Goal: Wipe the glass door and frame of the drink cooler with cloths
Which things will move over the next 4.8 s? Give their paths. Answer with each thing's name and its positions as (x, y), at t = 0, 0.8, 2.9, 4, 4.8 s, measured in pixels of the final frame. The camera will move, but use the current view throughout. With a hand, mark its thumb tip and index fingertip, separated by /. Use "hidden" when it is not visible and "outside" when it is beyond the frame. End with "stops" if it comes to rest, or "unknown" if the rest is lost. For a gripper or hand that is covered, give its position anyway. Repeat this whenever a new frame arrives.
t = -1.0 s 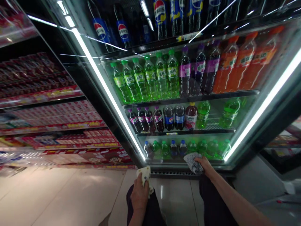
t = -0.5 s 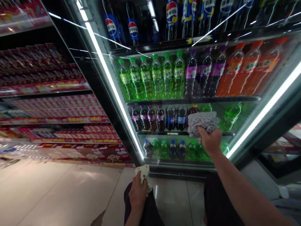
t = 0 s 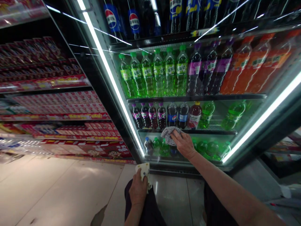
grey fluffy cloth: (170, 135) (185, 162) (227, 145) (193, 169) (192, 196)
cream polka-dot cloth: (143, 172) (141, 175) (143, 173) (144, 173) (181, 175)
left hand: (144, 177)/(140, 169) (141, 179)/(137, 172) (143, 178)/(139, 171) (143, 177)/(139, 170) (179, 189)/(172, 170)
right hand: (175, 140)/(170, 134) (197, 170)/(187, 161) (228, 153)/(231, 142) (197, 176)/(192, 168) (191, 187)/(185, 186)

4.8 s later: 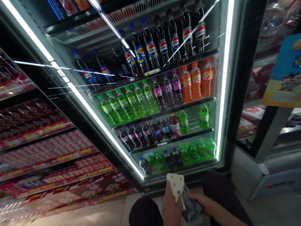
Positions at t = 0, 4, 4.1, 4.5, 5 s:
grey fluffy cloth: (190, 205) hidden (218, 183) (222, 180) (202, 184)
cream polka-dot cloth: (176, 186) (96, 54) (107, 65) (141, 127) (170, 148)
left hand: (176, 201)/(168, 184) (112, 66)/(89, 51) (124, 75)/(105, 61) (151, 134)/(146, 124) unknown

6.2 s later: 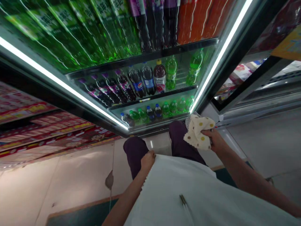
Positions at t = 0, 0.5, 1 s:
cream polka-dot cloth: (199, 131) (208, 125) (202, 122)
left hand: (154, 156)/(155, 157) (178, 156)/(177, 156) (210, 177)/(203, 181)
right hand: (200, 132)/(198, 127) (209, 128)/(204, 122) (204, 123)/(199, 118)

